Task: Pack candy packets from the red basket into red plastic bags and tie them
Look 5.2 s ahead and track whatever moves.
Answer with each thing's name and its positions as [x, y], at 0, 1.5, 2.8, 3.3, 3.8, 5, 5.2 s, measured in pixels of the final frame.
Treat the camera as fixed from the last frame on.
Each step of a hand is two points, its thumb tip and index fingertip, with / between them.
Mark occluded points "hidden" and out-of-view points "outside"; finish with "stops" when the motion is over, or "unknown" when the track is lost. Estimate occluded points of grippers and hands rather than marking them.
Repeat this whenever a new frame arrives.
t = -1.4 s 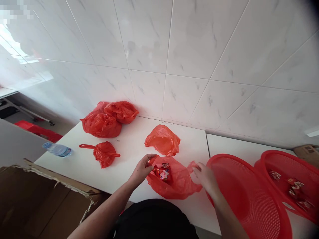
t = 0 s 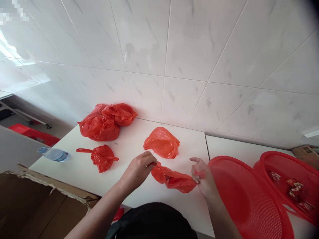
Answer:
red plastic bag of candy: [174, 179] [169, 189] [156, 190] [118, 162] [113, 164] stops
empty red plastic bag: [162, 143] [162, 143] [162, 143] [162, 143] [162, 143] [167, 183] [164, 183]
left hand: [152, 164]/[157, 167] [164, 178]/[164, 177] [154, 183]/[156, 183] [120, 158]/[121, 150] [149, 154]/[150, 147] [150, 173]/[148, 173] [147, 178]/[145, 178]
right hand: [193, 167]/[190, 161] [175, 176]/[170, 171] [165, 188]/[164, 182] [177, 188]/[176, 191] [180, 194]/[179, 195] [183, 203]/[179, 183] [177, 198]/[174, 185]

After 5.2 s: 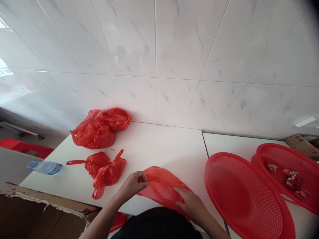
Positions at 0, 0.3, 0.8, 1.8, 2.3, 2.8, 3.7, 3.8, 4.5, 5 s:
empty red plastic bag: [163, 187] [160, 189] [147, 187] [139, 182] hidden hidden [168, 175] [168, 176] [174, 166] [174, 168]
left hand: [145, 184]/[144, 184] [139, 186]/[135, 188] [128, 183]/[121, 188] [123, 169]/[117, 175] unknown
right hand: [178, 201]/[174, 188] [182, 170]/[177, 167] [174, 184]/[169, 176] [166, 194]/[165, 179] [196, 230]/[202, 215] outside [186, 193]/[178, 176] [183, 190]/[177, 177] [206, 188]/[204, 177] [206, 188]/[205, 176]

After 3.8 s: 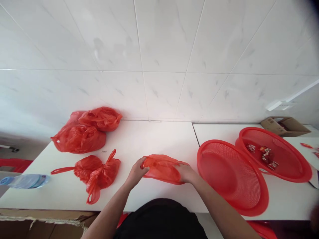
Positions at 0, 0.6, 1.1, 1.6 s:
empty red plastic bag: [163, 169] [168, 159] [168, 161] [165, 160]
left hand: [148, 167]/[147, 157] [150, 158]/[149, 153] [150, 165]/[150, 157] [155, 165]/[159, 156]
right hand: [179, 179]/[172, 168] [199, 173]/[196, 164] [198, 174]/[197, 163] [176, 171]/[170, 158]

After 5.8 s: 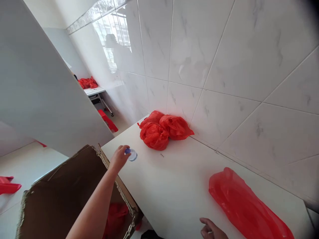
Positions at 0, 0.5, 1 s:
clear plastic water bottle: [131, 155] outside [184, 233]
blue bottle cap: [127, 151] [228, 234] [190, 210]
left hand: [130, 154]/[131, 149] outside/[240, 230] outside/[189, 216]

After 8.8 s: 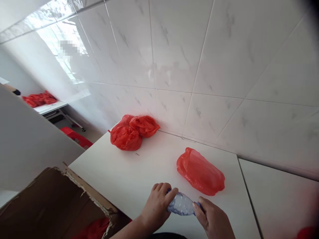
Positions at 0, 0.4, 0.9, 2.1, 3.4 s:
clear plastic water bottle: [180, 204] [171, 198] [180, 197] [185, 197] [175, 217]
blue bottle cap: [198, 206] [187, 200] hidden hidden hidden
left hand: [167, 203]/[178, 190] [159, 200]/[166, 184] [179, 217]/[176, 188] [182, 208]/[181, 194] [167, 210]/[173, 194]
right hand: [193, 202]/[201, 214] [183, 189]/[192, 207] [191, 188]/[193, 194] [204, 187]/[205, 196] [190, 195]/[193, 203]

